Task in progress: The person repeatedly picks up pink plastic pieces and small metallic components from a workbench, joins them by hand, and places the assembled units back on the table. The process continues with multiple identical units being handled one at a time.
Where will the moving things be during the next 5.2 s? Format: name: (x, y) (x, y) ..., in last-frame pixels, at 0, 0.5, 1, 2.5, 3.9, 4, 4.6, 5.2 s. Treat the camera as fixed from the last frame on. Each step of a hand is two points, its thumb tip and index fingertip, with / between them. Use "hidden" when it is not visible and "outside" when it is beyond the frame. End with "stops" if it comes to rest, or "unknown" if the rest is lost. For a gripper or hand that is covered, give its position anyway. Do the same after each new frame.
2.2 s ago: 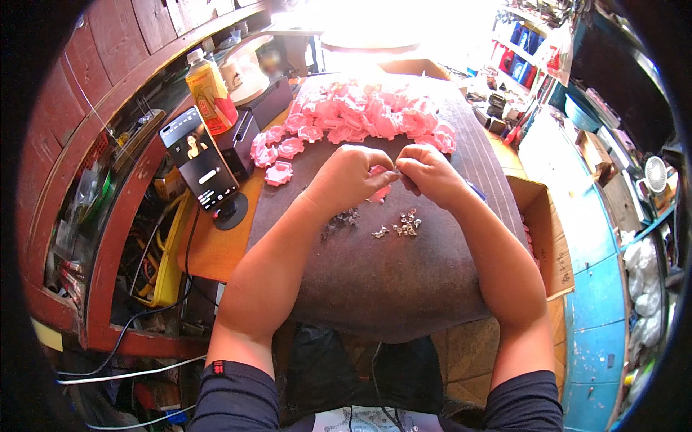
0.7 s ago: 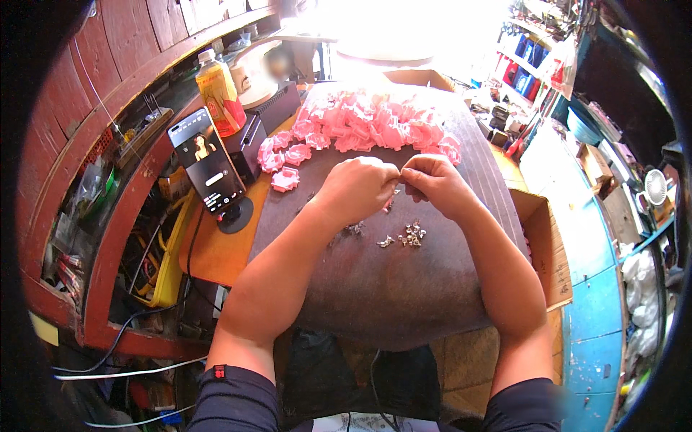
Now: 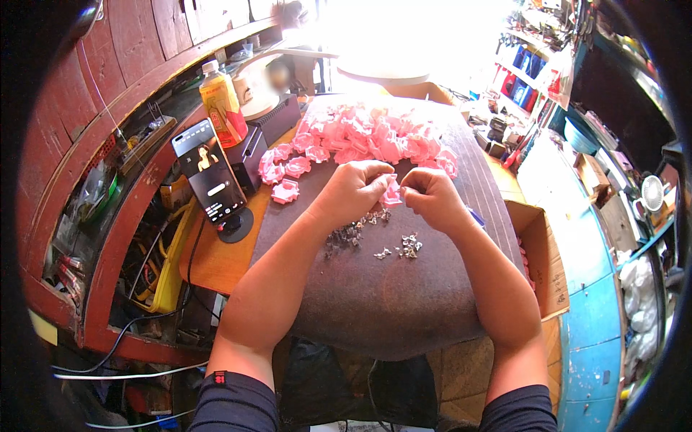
pink plastic piece: (390, 192) (389, 193) (391, 193) (531, 128) hidden hidden hidden hidden
pink plastic piece: (268, 160) (268, 160) (268, 160) hidden (383, 193) (383, 193) (383, 204) (389, 187)
left hand: (389, 179)/(391, 176) (386, 182)/(387, 175) (389, 186)/(390, 175) (307, 143)/(298, 137) (391, 196)/(385, 186) (391, 197)/(386, 186) (388, 191)/(388, 189) (385, 179)/(387, 171)
right hand: (400, 193)/(401, 195) (400, 195)/(403, 195) (397, 196)/(404, 195) (478, 140)/(453, 120) (397, 187)/(395, 189) (392, 189)/(390, 190) (395, 188)/(392, 189) (401, 187)/(402, 186)

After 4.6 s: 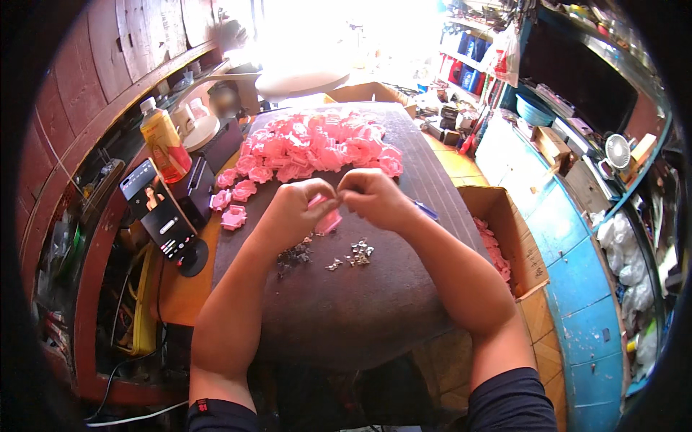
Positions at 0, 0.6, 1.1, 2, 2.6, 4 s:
pink plastic piece: (325, 216) (328, 198) (331, 201) (332, 198) (329, 198) (323, 193)
left hand: (333, 201)/(334, 198) (329, 190)/(331, 180) (335, 192)/(336, 191) (331, 189)/(333, 179) (332, 190)/(332, 177) (330, 200)/(333, 173)
right hand: (341, 197)/(339, 198) (346, 195)/(349, 193) (346, 198)/(353, 197) (342, 187)/(348, 197) (348, 196)/(350, 193) (342, 191)/(339, 191)

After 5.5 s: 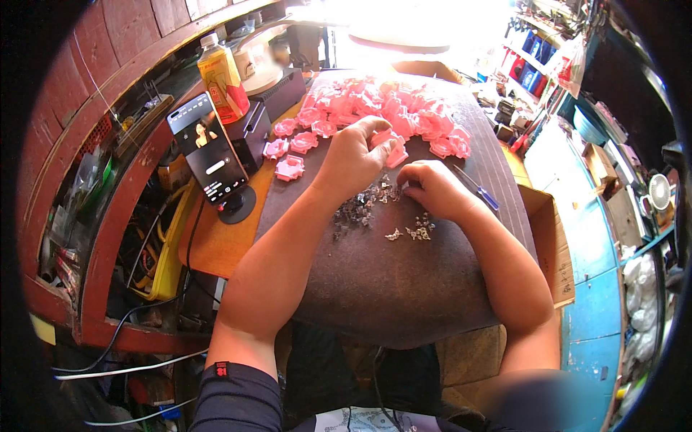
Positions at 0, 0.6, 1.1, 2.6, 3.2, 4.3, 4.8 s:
pink plastic piece: (390, 148) (392, 186) hidden (398, 156) (405, 161) (400, 155) (406, 150)
small metal clip: (401, 188) (407, 170) (406, 164) (403, 160) hidden hidden hidden
left hand: (390, 141)/(384, 127) (400, 172)/(399, 166) (399, 172)/(396, 168) (391, 147)/(400, 138) (402, 152)/(405, 137) (388, 145)/(399, 132) (404, 154)/(405, 130)
right hand: (406, 191)/(406, 186) (409, 174)/(408, 172) (408, 163)/(410, 165) (409, 168)/(408, 162) (410, 168)/(408, 168) (406, 172)/(409, 167) (411, 155)/(410, 164)

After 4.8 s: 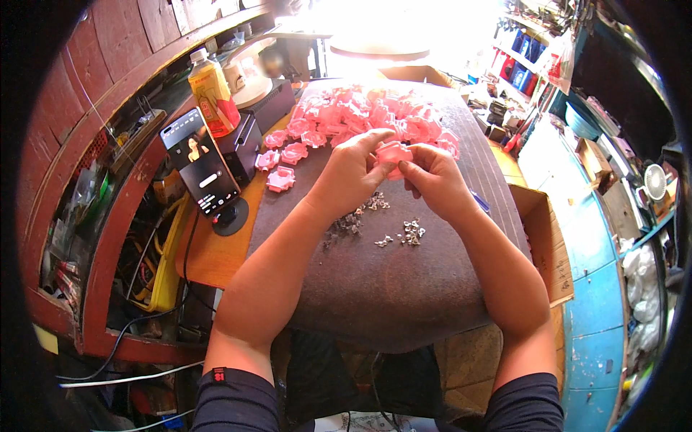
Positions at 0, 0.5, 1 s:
pink plastic piece: (393, 157) (388, 155) (532, 114)
left hand: (390, 161)/(391, 137) (386, 159)/(387, 134) (302, 173)/(287, 159)
right hand: (398, 161)/(397, 170) (398, 162)/(396, 167) (500, 113)/(473, 113)

